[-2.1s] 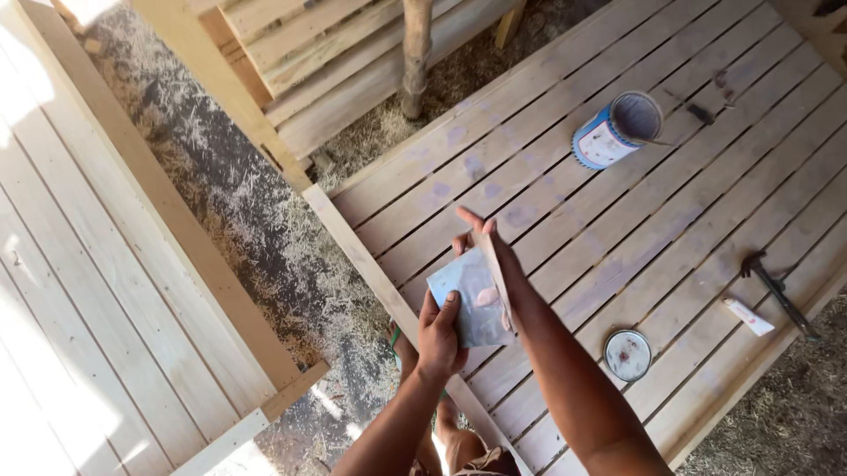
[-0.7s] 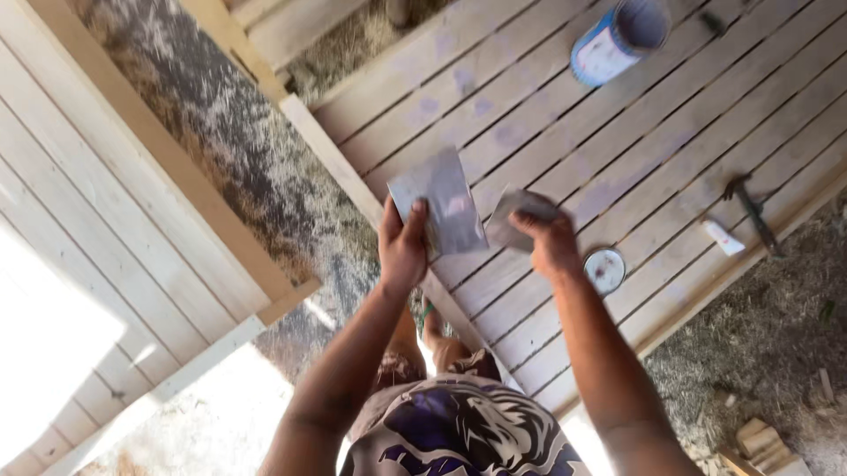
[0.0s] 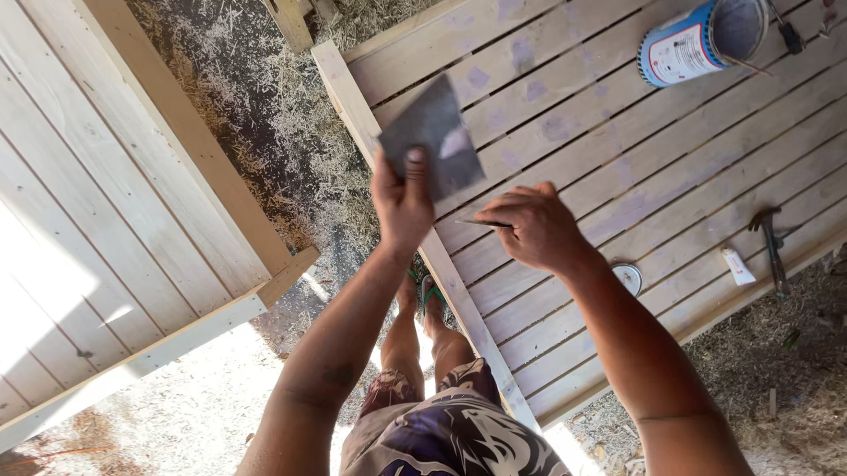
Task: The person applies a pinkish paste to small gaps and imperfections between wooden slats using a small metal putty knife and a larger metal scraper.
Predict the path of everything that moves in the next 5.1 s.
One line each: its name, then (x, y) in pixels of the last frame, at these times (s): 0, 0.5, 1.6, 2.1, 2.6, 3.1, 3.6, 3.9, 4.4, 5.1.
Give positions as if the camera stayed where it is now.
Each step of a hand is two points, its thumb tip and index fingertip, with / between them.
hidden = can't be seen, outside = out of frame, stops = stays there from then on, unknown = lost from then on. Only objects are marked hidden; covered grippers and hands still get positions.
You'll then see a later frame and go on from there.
large metal scraper: (431, 140) (352, 143) (346, 148) (347, 150) (375, 147) (417, 153) (434, 172) (433, 168) (369, 176) (371, 180)
small metal putty knife: (487, 223) (415, 140) (399, 118) (393, 118) (421, 130) (477, 165) (487, 197) (465, 211) (426, 166) (425, 166)
left hand: (414, 156)/(413, 134) (333, 153)/(335, 145) (332, 163)/(331, 153) (334, 163)/(333, 153) (359, 157)/(359, 149) (402, 167)/(400, 155) (427, 185)/(424, 171) (422, 183)/(421, 175) (357, 191)/(359, 183) (357, 191)/(352, 180)
right hand: (495, 220)/(481, 212) (416, 157)/(404, 150) (397, 136)/(388, 129) (389, 140)/(381, 128) (437, 134)/(418, 122) (489, 171)/(467, 158) (493, 197)/(475, 193) (474, 210)/(456, 203) (422, 185)/(410, 174) (421, 185)/(412, 181)

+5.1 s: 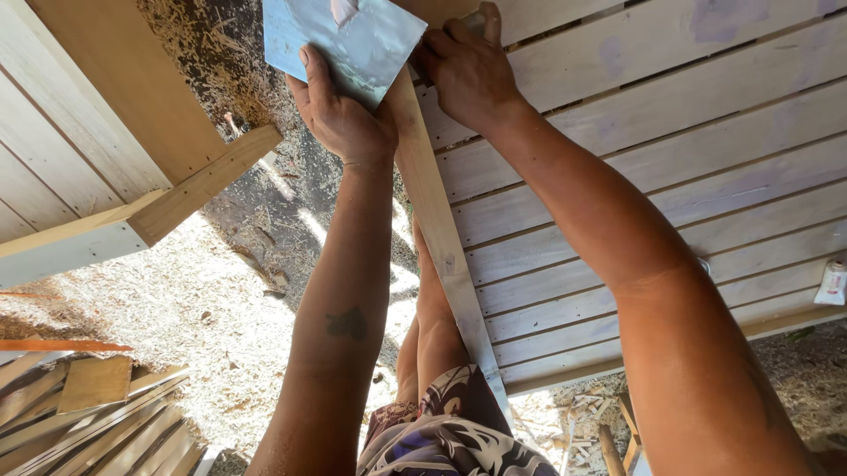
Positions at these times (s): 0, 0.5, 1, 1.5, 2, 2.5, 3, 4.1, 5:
large metal scraper: (340, 40) (346, 45) (349, 43) (401, 92) (445, 167) (469, 202) (395, 110) (384, 103) (395, 144)
small metal putty knife: (453, 32) (458, 58) (492, 72) (539, 92) (575, 215) (533, 235) (482, 152) (469, 90) (482, 143)
left hand: (306, 60)/(302, 31) (307, 61)/(304, 32) (308, 61)/(310, 34) (369, 107)/(369, 74) (417, 185)/(424, 159) (448, 221)/(447, 184) (361, 128)/(364, 102) (348, 124)/(346, 93) (365, 159)/(365, 128)
right hand: (437, 68)/(422, 57) (446, 105)/(423, 77) (449, 44)/(432, 27) (547, 119)/(533, 72) (593, 219)/(568, 199) (563, 245)/(528, 225) (481, 169)/(462, 154) (457, 131)/(448, 122) (499, 155)/(471, 133)

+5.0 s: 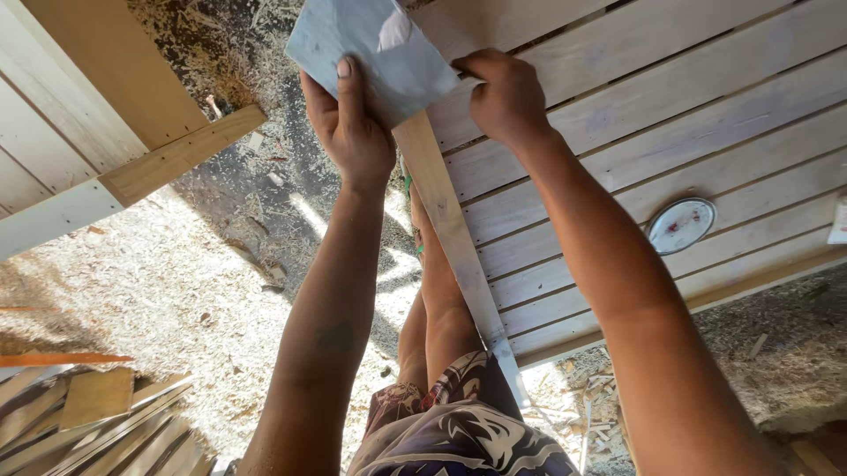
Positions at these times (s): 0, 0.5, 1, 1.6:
large metal scraper: (371, 56) (443, 118) (441, 108) (366, 156)
small metal putty knife: (466, 73) (539, 173) (519, 176) (467, 101)
left hand: (339, 70)/(337, 39) (417, 146)/(412, 116) (418, 132)/(406, 94) (345, 174)/(340, 153)
right hand: (485, 84)/(453, 62) (544, 176)/(524, 145) (538, 177)/(518, 165) (440, 144)/(436, 116)

